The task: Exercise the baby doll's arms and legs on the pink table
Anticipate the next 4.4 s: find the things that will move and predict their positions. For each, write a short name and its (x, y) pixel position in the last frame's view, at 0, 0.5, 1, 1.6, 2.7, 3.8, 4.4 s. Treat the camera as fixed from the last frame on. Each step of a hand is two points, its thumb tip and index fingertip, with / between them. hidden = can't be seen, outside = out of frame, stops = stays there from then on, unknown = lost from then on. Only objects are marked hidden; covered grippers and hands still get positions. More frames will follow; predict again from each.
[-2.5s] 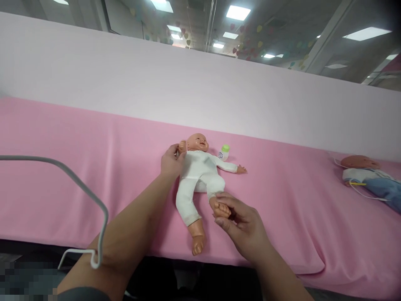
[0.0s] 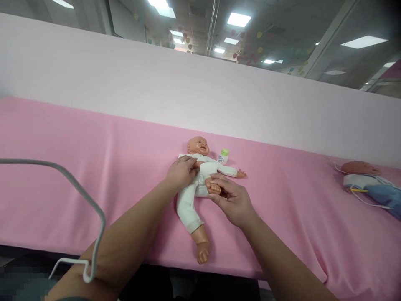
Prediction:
left hand: (196, 168)/(198, 163) (165, 149)/(166, 153) (181, 153)/(180, 151) (195, 168)/(198, 160) (174, 150)/(174, 157) (163, 151)/(161, 151) (160, 156)/(146, 148)
right hand: (210, 195)/(207, 184) (218, 253)/(215, 235) (220, 248)/(218, 226) (211, 187)/(210, 177) (220, 251)/(218, 232) (222, 246)/(219, 226) (219, 255)/(213, 239)

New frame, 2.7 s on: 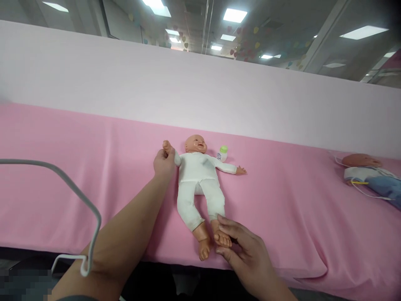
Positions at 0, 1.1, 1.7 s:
left hand: (172, 149)/(173, 156) (161, 150)/(159, 151) (159, 156)/(145, 149)
right hand: (219, 247)/(217, 228) (221, 241)/(217, 222) (219, 250)/(213, 235)

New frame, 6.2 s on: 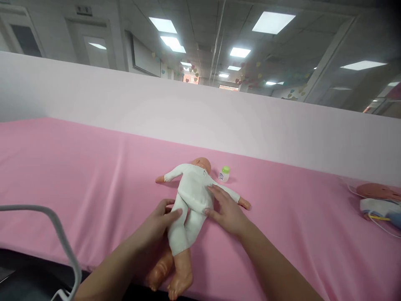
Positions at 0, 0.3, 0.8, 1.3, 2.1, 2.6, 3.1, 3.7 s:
right hand: (205, 209)/(208, 187) (197, 214)/(204, 189) (202, 221)/(205, 189) (206, 222)/(204, 198) (199, 221)/(198, 199) (195, 218)/(200, 192) (198, 206)/(203, 186) (199, 193)/(203, 179)

